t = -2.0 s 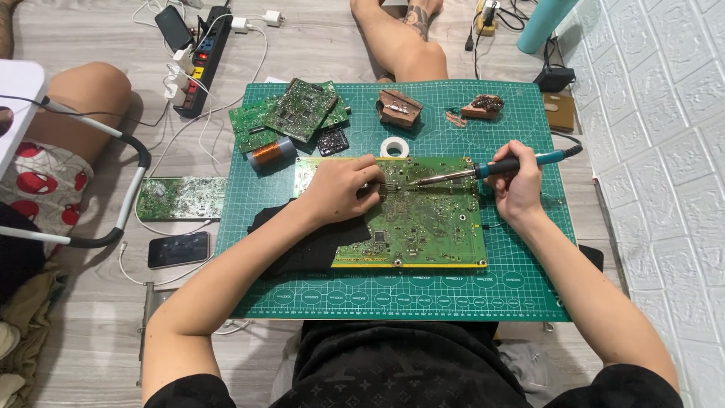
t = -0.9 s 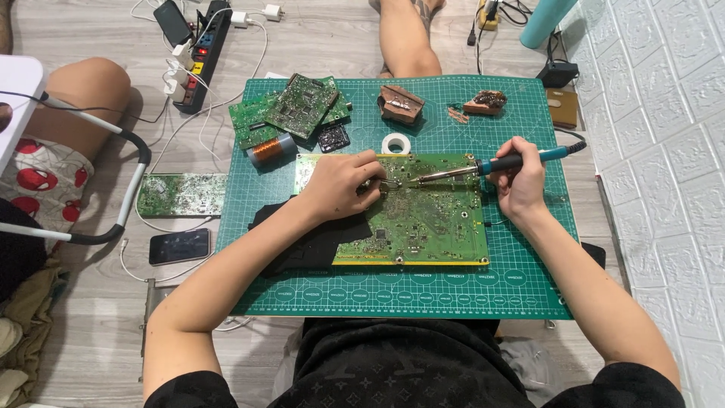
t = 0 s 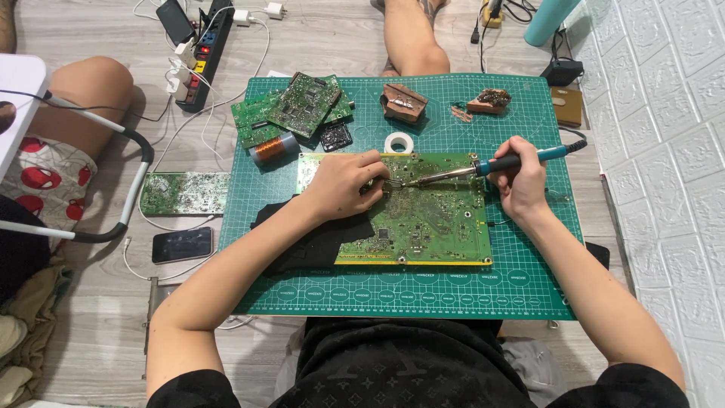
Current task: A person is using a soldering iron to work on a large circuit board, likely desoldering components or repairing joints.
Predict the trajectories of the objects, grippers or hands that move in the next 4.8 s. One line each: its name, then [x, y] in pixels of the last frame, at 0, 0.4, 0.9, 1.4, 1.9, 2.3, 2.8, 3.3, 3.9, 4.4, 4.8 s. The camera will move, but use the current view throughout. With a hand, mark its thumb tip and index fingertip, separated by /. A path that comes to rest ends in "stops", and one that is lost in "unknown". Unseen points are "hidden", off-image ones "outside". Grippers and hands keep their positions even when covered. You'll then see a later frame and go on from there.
teal and black soldering iron: [484, 168] [483, 168] [483, 168] [482, 169] [482, 169] [483, 169] [484, 167] [490, 151] [484, 134] stops
right hand: [517, 138]/[500, 157] [516, 139]/[498, 158] [516, 139]/[498, 157] [514, 141]/[497, 159] [515, 141]/[498, 159] [516, 140]/[499, 158] [518, 139]/[502, 157] [523, 137]/[505, 145] [514, 133]/[499, 128] stops

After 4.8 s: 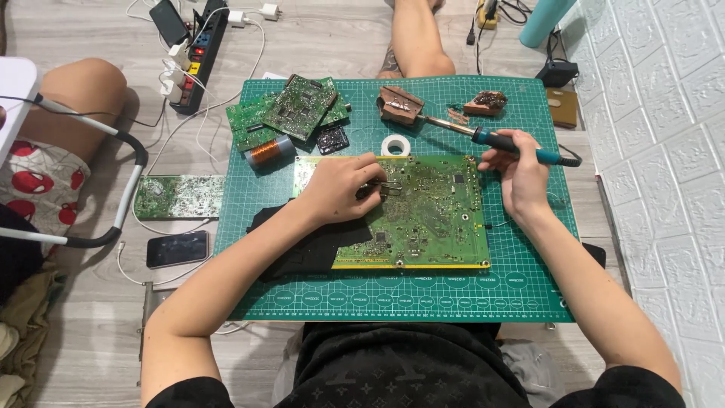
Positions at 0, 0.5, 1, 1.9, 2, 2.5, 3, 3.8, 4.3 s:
teal and black soldering iron: [486, 137] [497, 145] [499, 161] [484, 169] [483, 170] [485, 168] [488, 168] stops
right hand: [520, 133]/[499, 132] [536, 132]/[509, 137] [544, 132]/[514, 148] [527, 135]/[500, 154] [525, 136]/[498, 154] [527, 136]/[501, 154] stops

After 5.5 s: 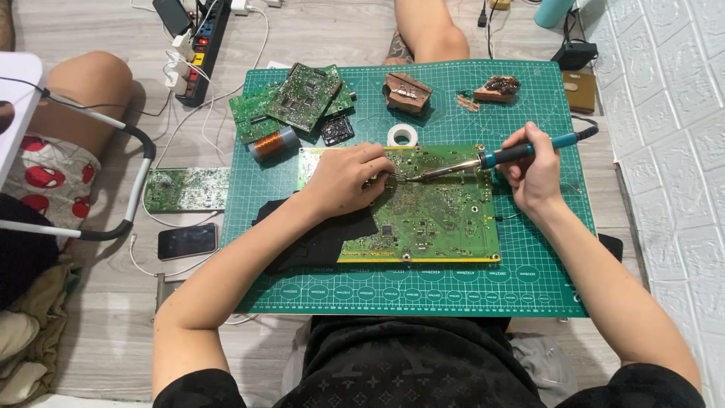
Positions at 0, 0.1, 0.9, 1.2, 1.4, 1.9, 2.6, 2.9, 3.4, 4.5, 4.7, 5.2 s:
teal and black soldering iron: [491, 160] [490, 161] [490, 160] [489, 159] [492, 158] [496, 154] [500, 157] [503, 157] [501, 158] [510, 156] [514, 149] [506, 149]
metal tweezers: [385, 173] [385, 174] [385, 171] [385, 172] [385, 171] [383, 170] [349, 128] [353, 132] [352, 131] [339, 139] [340, 141] [348, 142]
left hand: [385, 171]/[385, 173] [385, 171]/[386, 173] [385, 171]/[385, 171] [384, 171]/[385, 170] [383, 171]/[384, 170] [382, 172]/[384, 168] [349, 136]/[295, 79] [354, 139]/[300, 81] [352, 139]/[306, 83] [347, 137]/[309, 79] [350, 141]/[315, 78] [356, 145]/[347, 100]
right hand: [535, 124]/[505, 143] [536, 123]/[505, 143] [533, 125]/[504, 144] [534, 124]/[505, 143] [536, 124]/[505, 143] [543, 121]/[512, 140] [544, 126]/[525, 146] [547, 126]/[529, 146] [539, 132]/[525, 147] [532, 141]/[529, 144] [535, 132]/[531, 139] [535, 129]/[525, 139]

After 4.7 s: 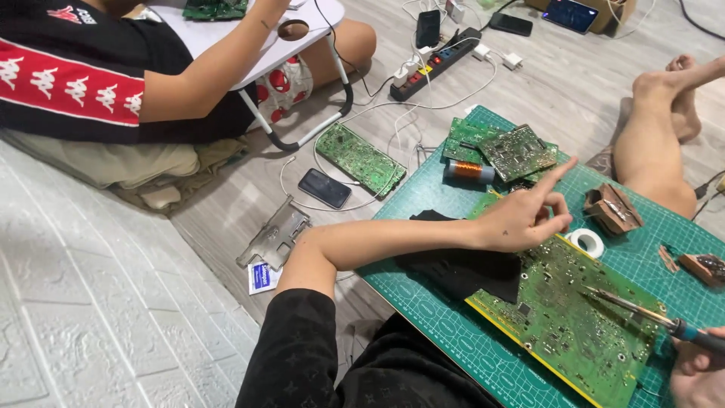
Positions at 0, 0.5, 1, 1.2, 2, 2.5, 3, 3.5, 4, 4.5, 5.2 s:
teal and black soldering iron: [685, 331] [685, 327] [691, 330] [691, 333] [700, 337] [699, 338] [696, 334] [697, 333] [692, 332] [691, 330] [702, 346]
metal tweezers: [552, 215] [555, 219] [574, 234] [569, 240] [565, 247] [564, 267] [560, 266] [560, 266] [559, 265] [556, 264] [561, 269]
left hand: [561, 221]/[573, 155] [560, 227]/[586, 188] [567, 240]/[583, 229] [568, 244]/[591, 233] [570, 251]/[579, 244] [563, 273]/[571, 265] [559, 272]/[565, 263] [559, 272]/[562, 264] [559, 272]/[563, 262] [554, 268]/[555, 262] [558, 270]/[562, 265]
right hand: outside/[718, 337] outside/[720, 334] outside outside outside outside outside outside outside outside/[724, 335] outside

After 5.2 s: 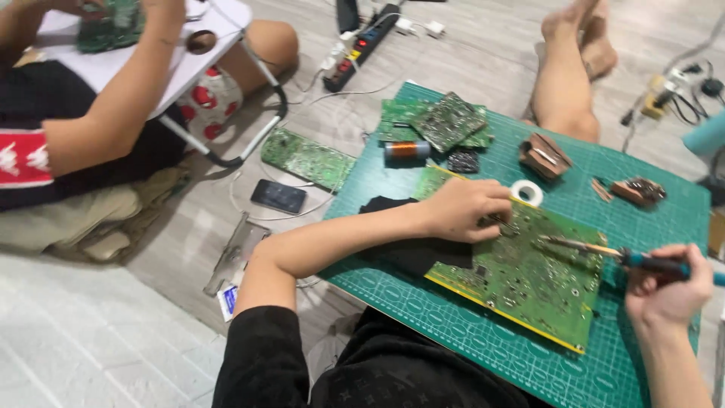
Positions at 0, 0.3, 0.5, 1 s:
teal and black soldering iron: [634, 260] [642, 252] [636, 243] [643, 244]
right hand: [700, 249]/[669, 262] [683, 247]/[672, 252] [664, 237]/[660, 240] [671, 239]/[663, 239]

